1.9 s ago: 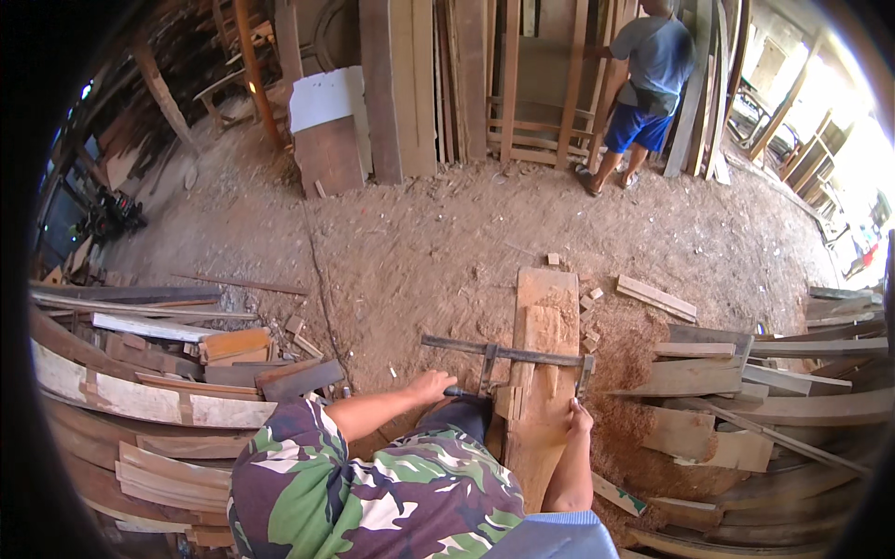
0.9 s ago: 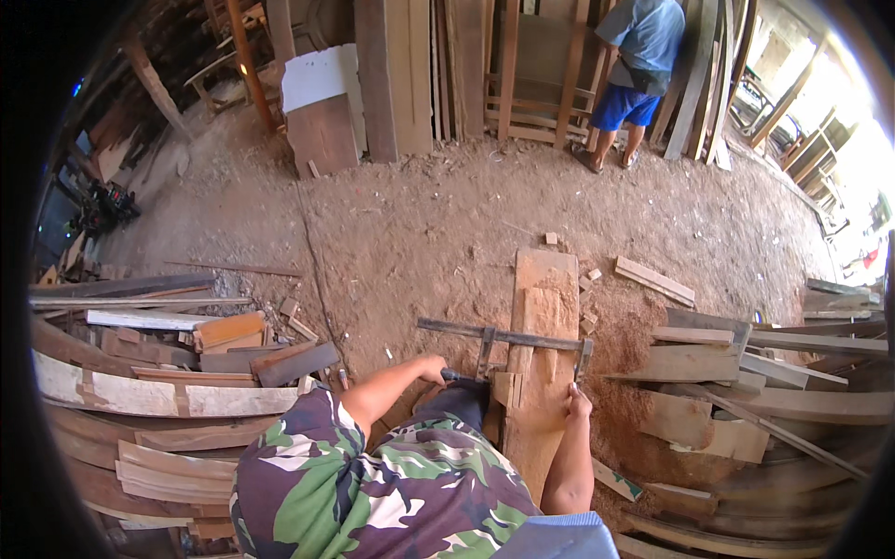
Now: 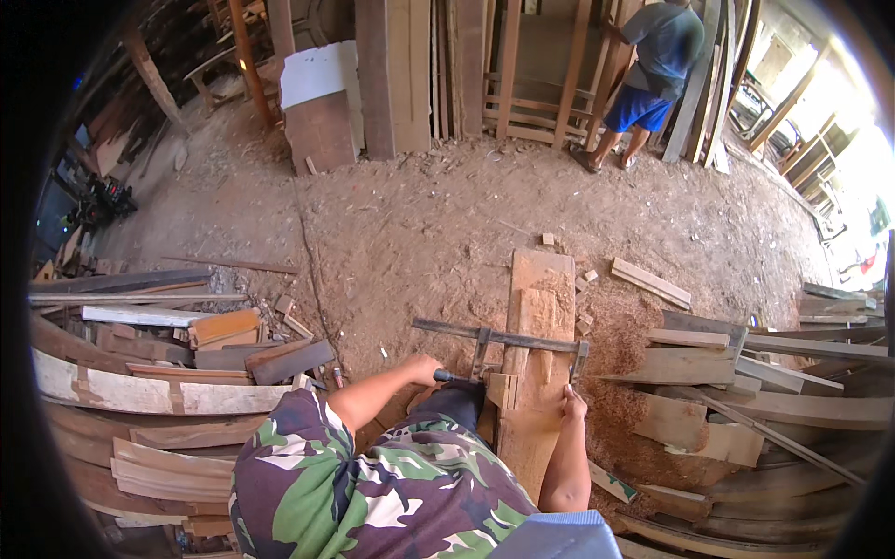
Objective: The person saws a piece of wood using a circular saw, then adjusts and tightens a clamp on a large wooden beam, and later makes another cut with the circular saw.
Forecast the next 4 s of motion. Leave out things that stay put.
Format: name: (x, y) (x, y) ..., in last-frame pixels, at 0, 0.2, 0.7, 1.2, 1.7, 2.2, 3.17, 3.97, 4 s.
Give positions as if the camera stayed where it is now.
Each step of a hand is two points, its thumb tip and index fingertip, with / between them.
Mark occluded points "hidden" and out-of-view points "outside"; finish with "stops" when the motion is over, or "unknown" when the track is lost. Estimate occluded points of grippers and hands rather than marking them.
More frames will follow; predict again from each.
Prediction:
red and grey circular saw: hidden hidden hidden outside outside outside (472, 485) (473, 456) (472, 455)
metal bar clamp with dark handle: (496, 337) (496, 338) (498, 338) (495, 330) (496, 323) (497, 318) (519, 341) stops
left hand: (438, 382)/(435, 377) (435, 392)/(429, 390) (442, 380)/(436, 372) (431, 381)/(437, 381) (433, 367)/(436, 361) (441, 369)/(450, 349) (449, 407)/(467, 375) (455, 384)/(464, 359) (454, 384)/(464, 359)
right hand: (565, 383)/(563, 384) (563, 384)/(561, 388) (563, 438)/(576, 433) (542, 537)/(558, 535) outside outside (446, 517)/(465, 506) (444, 479)/(462, 475) (443, 480)/(461, 475)

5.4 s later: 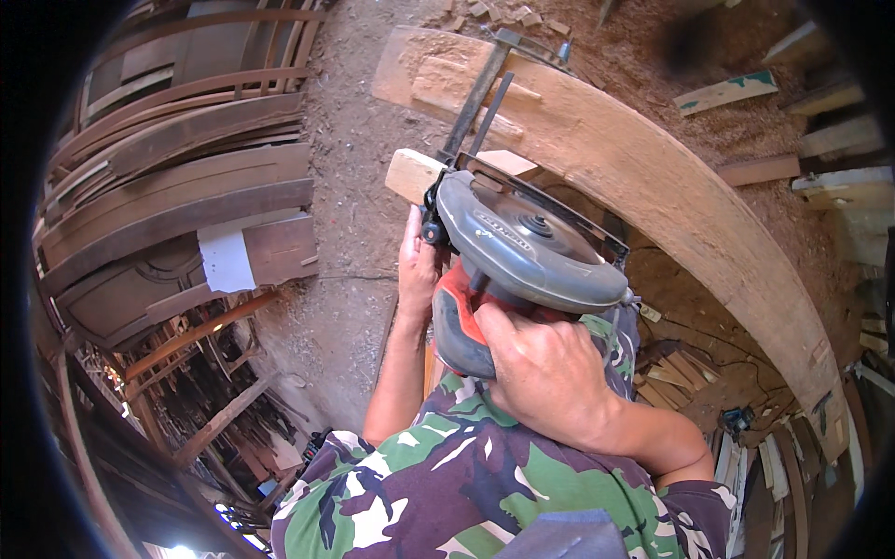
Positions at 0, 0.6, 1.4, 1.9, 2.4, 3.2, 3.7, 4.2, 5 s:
red and grey circular saw: (510, 252) (497, 245) (479, 233) (468, 227) (450, 217) (341, 194) (361, 276) (413, 447) (332, 435)
left hand: (433, 227)/(433, 199) (424, 220)/(425, 196) (403, 211)/(404, 184) (400, 207)/(401, 183) (387, 195)/(393, 172) (298, 186)/(316, 159) (327, 242)/(322, 209) (424, 253)/(442, 245) (519, 212)/(520, 211)
right hand: (506, 362)/(499, 331) (490, 354)/(476, 316) (469, 338)/(461, 309) (454, 331)/(443, 301) (436, 317)/(423, 286) (316, 274)/(311, 252) (350, 361)/(328, 335) (406, 463)/(420, 463) (308, 441)/(310, 434)

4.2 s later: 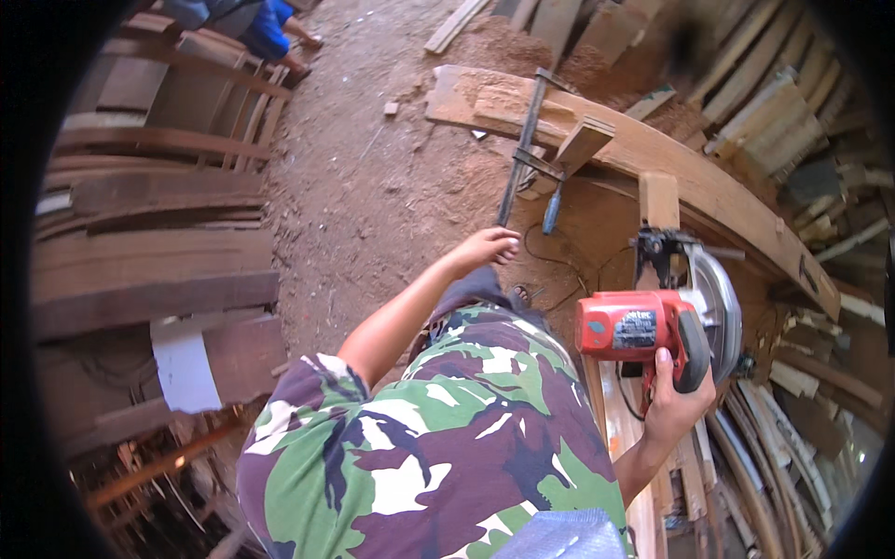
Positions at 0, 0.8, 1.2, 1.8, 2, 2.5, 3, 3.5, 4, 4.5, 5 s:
red and grey circular saw: (668, 319) (483, 484) (347, 399) (378, 144) (442, 103) (526, 77) (542, 86) (548, 87) (555, 90) (567, 92) (589, 96)
left hand: (514, 240)/(519, 238) (554, 215)/(553, 216) (525, 228)/(539, 215) (496, 108)/(517, 117) (509, 89)/(537, 104) (571, 91)/(602, 110) (583, 104)/(603, 124) (594, 104)/(615, 124) (609, 101)/(628, 123) (622, 105)/(626, 124) (635, 109)/(636, 130)
right hand: (669, 348)/(681, 332) (457, 506)/(439, 508) (312, 404)/(293, 396) (346, 148)/(360, 166) (415, 70)/(418, 83) (512, 35)/(512, 49) (531, 38)/(534, 56) (535, 35)/(540, 50) (532, 27)/(555, 50) (541, 32)/(564, 54) (567, 43)/(586, 60)

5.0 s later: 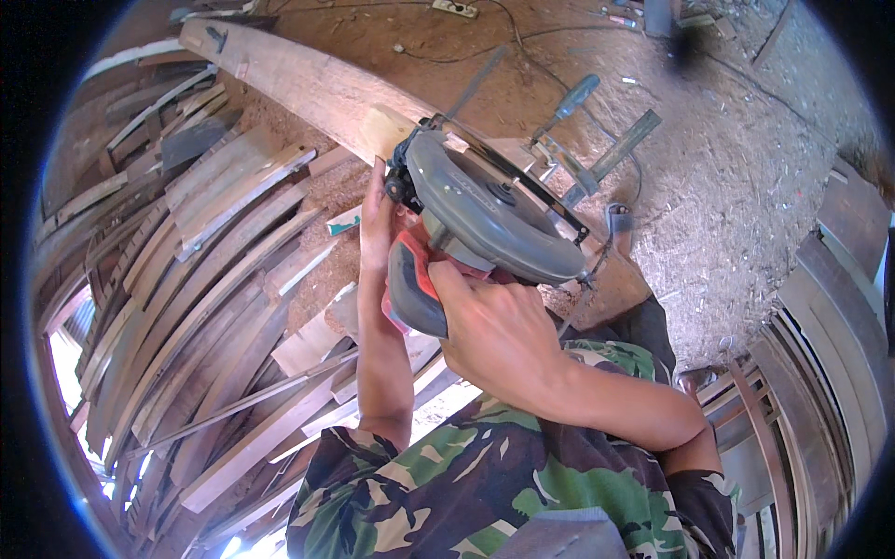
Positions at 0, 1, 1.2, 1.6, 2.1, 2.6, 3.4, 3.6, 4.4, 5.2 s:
red and grey circular saw: (470, 221) (428, 260) (524, 319) (708, 271) (823, 170) outside outside outside (267, 74) hidden
left hand: (401, 181)/(411, 154) (343, 302)/(310, 259) (443, 363)/(396, 339) (651, 329)/(581, 307) (700, 190)/(654, 167) (472, 152)/(461, 181) (499, 181)/(480, 206) (509, 178)/(492, 199) (617, 144)/(633, 166) (620, 81)/(632, 90)
right hand: (464, 319)/(451, 282) (464, 418)/(439, 388) (571, 445)/(541, 427) (764, 402)/(759, 384) (871, 304)/(876, 276) unknown

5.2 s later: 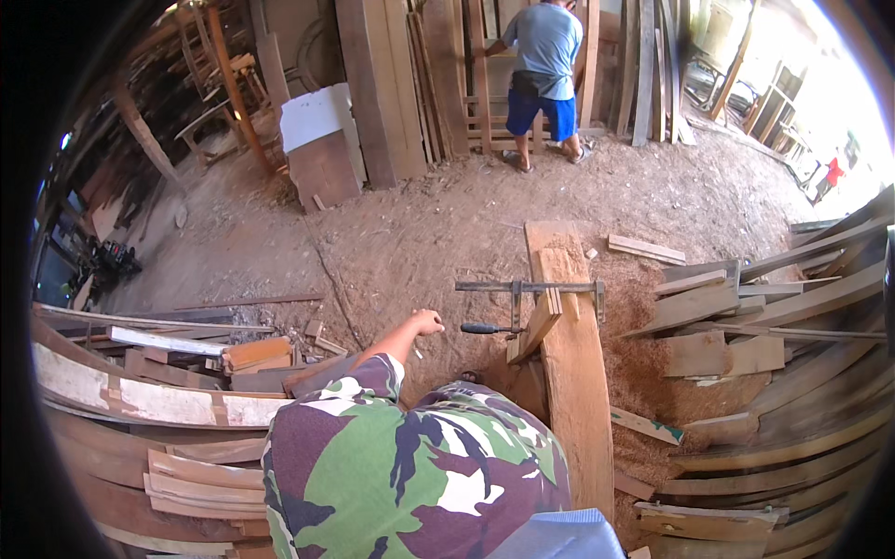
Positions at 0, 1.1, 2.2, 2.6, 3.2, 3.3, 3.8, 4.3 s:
left hand: (445, 331)/(442, 325) (423, 334)/(422, 333) (437, 307)/(436, 308) (459, 282)/(458, 284) (527, 298)/(517, 303) stops
right hand: (617, 496)/(628, 512) (629, 497)/(647, 511) (511, 362)/(516, 359) (494, 344)/(497, 346) (486, 329)/(477, 331) (488, 335)/(483, 345) stops

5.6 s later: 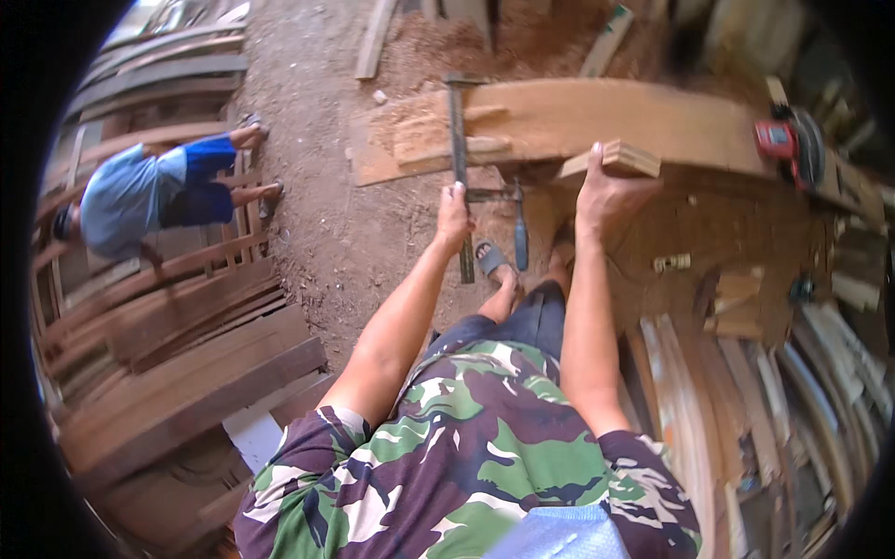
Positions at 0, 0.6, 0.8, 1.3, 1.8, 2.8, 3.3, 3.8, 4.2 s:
metal bar clamp with dark handle: (459, 175) (440, 173) (445, 171) (468, 166) (493, 145) (431, 125) hidden hidden hidden
wood piece with slotted end: (620, 162) (711, 326) (752, 331) hidden hidden hidden hidden hidden hidden
left hand: (458, 183)/(462, 193) (444, 189)/(445, 194) (443, 187)/(446, 195) (477, 165)/(482, 171) (483, 168)/(495, 185) (300, 209)/(308, 210) (256, 169)/(259, 173) (217, 78)/(219, 83) (204, 25)/(206, 27)
right hand: (589, 140)/(642, 154) (690, 323)/(719, 320) (735, 333)/(777, 335) (595, 198)/(614, 199) (567, 173)/(573, 180) (419, 31)/(425, 10) (230, 14)/(231, 5) (316, 5)/(328, 4) outside

